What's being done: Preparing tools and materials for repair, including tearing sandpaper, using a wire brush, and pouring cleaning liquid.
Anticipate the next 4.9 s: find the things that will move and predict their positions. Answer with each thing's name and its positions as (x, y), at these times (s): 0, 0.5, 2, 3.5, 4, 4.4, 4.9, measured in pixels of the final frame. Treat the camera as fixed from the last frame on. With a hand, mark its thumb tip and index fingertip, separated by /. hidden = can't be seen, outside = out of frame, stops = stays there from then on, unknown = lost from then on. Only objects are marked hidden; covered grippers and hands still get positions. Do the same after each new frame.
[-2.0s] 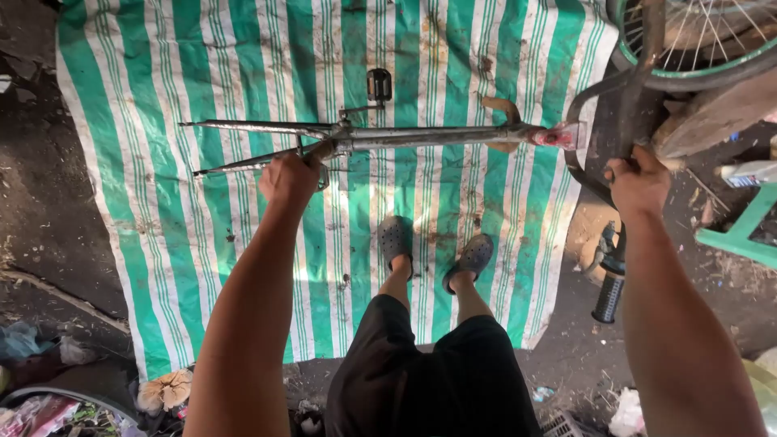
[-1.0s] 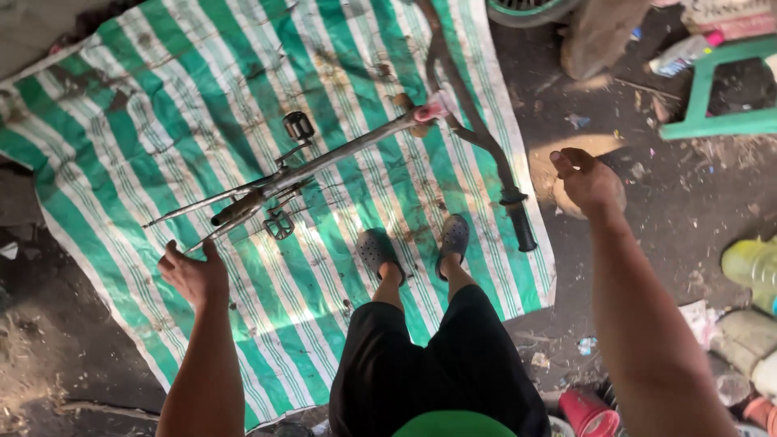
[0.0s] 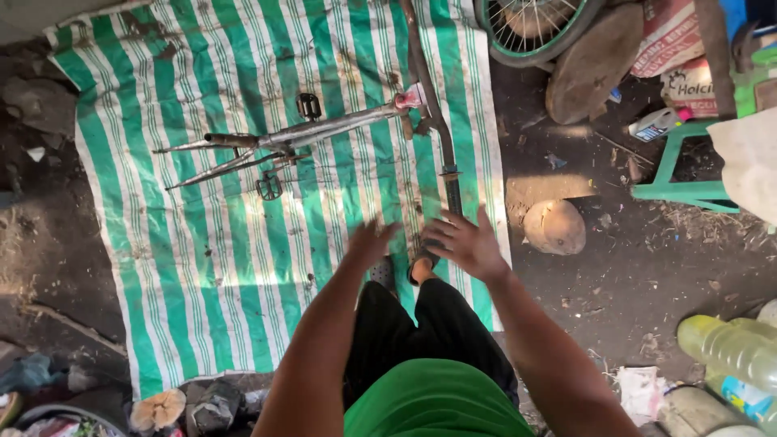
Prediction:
round wooden block: (555, 227) (555, 227) (555, 227) (547, 237) (530, 233) (444, 247) (344, 216)
left hand: (404, 223)/(379, 215) (295, 380)/(285, 378) (384, 320)/(373, 308) (556, 228)/(539, 208) (524, 244)/(495, 227) (435, 258)/(411, 247) (321, 232)/(306, 220)
right hand: (484, 202)/(438, 210) (551, 416)/(549, 412) (587, 297)/(583, 298) (586, 233)/(570, 249) (558, 224)/(565, 227) (464, 237)/(481, 227) (365, 216)/(383, 201)

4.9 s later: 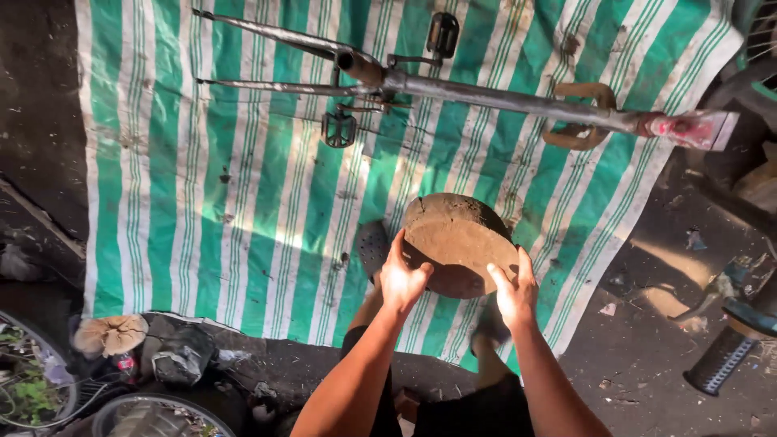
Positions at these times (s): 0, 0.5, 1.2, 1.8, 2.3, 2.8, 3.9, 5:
bicycle frame with handlebars: (474, 95) (474, 95) (474, 95) (452, 179) (444, 196) (416, 133) (447, 92) (486, 94)
round wooden block: (458, 245) outside outside outside outside stops
left hand: (431, 268)/(406, 231) outside outside (441, 56)/(431, 47) (434, 68)/(429, 59) (477, 59)/(453, 53) (307, 112)/(295, 131) (302, 117)/(292, 134)
right hand: (496, 267)/(522, 249) (675, 85)/(744, 56) outside outside (507, 13)/(540, 13) (705, 222)/(716, 225) outside outside

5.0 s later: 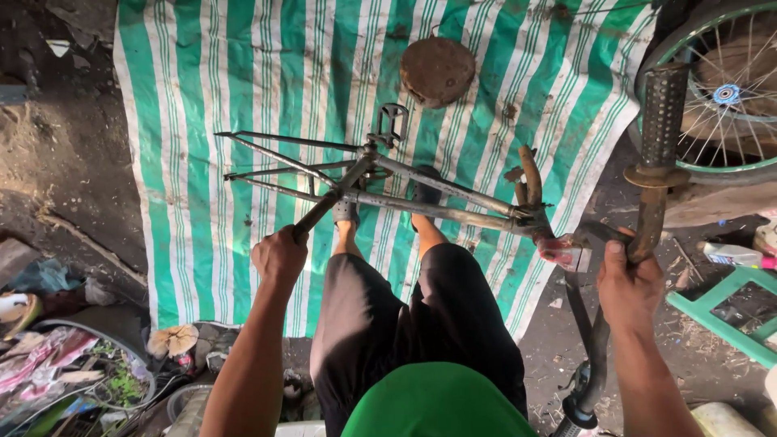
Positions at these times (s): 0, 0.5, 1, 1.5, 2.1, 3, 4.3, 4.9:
bicycle frame with handlebars: (415, 197) (424, 186) (432, 158) (445, 153) (447, 153) (435, 159) (462, 142) (462, 142)
left hand: (302, 230)/(297, 236) (319, 212)/(316, 215) (333, 172)/(326, 179) (365, 146)/(364, 151) (374, 147)/(354, 146) (271, 325)/(262, 310) (294, 369)/(295, 336) (401, 325)/(403, 296)
right hand: (614, 241)/(615, 230) (621, 218)/(617, 219) (632, 174)/(625, 189) (681, 158)/(665, 177) (650, 154)/(667, 165) (572, 357)/(624, 360) outside/(520, 430) outside

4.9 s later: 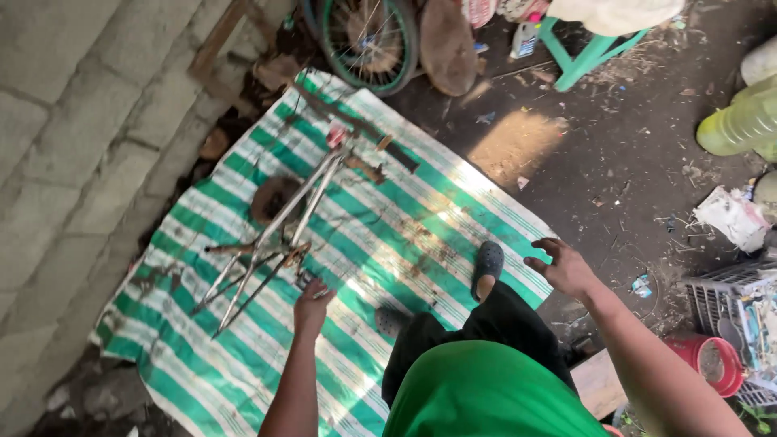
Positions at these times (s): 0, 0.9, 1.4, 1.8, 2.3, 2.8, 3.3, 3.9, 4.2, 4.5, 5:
left hand: (335, 294)/(325, 283) (437, 199)/(430, 213) (394, 25)/(383, 37) (427, 59)/(416, 78) unknown
right hand: (527, 258)/(534, 246) (604, 139)/(600, 146) (605, 160)/(596, 155) outside outside outside outside outside outside outside outside

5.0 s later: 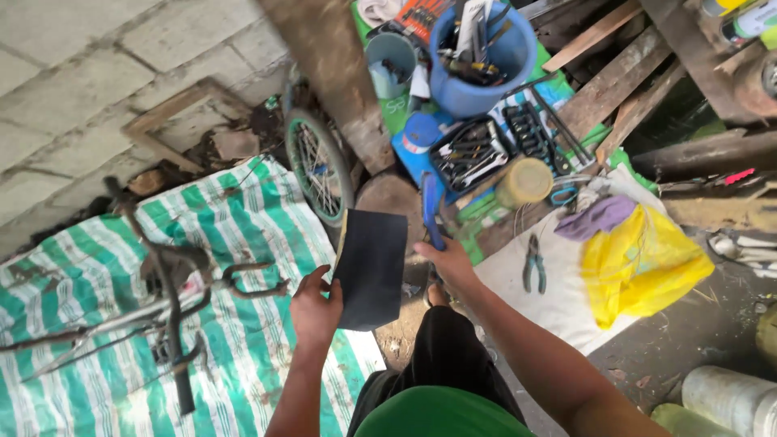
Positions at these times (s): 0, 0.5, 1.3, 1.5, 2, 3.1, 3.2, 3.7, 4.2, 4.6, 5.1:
black sandpaper sheet with yellow backing: (370, 269) (282, 436) outside outside outside outside outside outside outside outside outside
blue-handled wire brush: (431, 210) (294, 343) outside (49, 412) outside outside outside outside outside outside outside
left hand: (336, 282)/(329, 267) outside/(234, 434) outside outside outside outside outside outside outside outside outside
right hand: (415, 245)/(425, 251) (317, 396)/(321, 375) outside/(93, 432) (86, 425)/(108, 410) outside outside outside outside outside outside outside

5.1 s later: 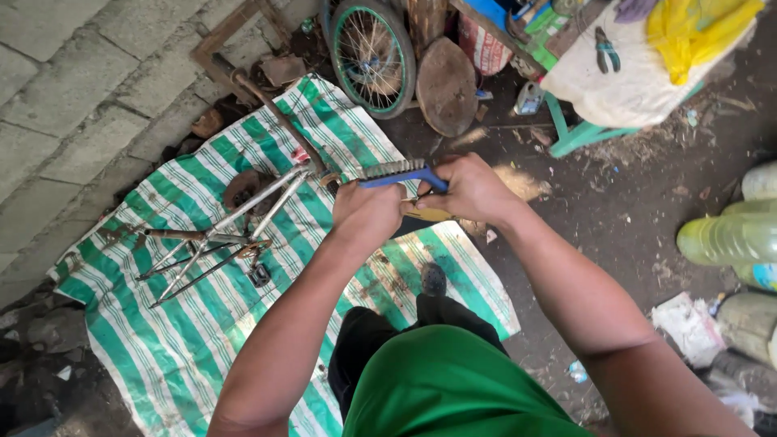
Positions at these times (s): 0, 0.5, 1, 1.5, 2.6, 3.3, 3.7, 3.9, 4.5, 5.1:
black sandpaper sheet with yellow backing: (425, 211) (425, 283) (464, 303) (473, 297) (506, 280) (482, 302) (500, 280) (497, 289) (497, 285) (483, 273)
blue-handled wire brush: (403, 176) (417, 221) (467, 243) (500, 253) (560, 196) (513, 168) (509, 166) (498, 193) (522, 192) (586, 173)
left hand: (402, 204)/(404, 207) (410, 252)/(397, 257) (460, 276)/(449, 268) (485, 277)/(477, 276) (518, 280)/(539, 204) (497, 212)/(504, 205) (490, 206)/(493, 215) (498, 222)/(497, 227) (498, 216)/(500, 215) (461, 207)/(462, 192)
right hand: (415, 210)/(423, 194) (437, 255)/(441, 254) (488, 278)/(492, 279) (502, 290)/(511, 287) (526, 248)/(528, 232) (507, 232)/(516, 221) (505, 222)/(512, 210) (509, 234)/(513, 225) (521, 265)/(531, 239) (546, 220)/(554, 221)

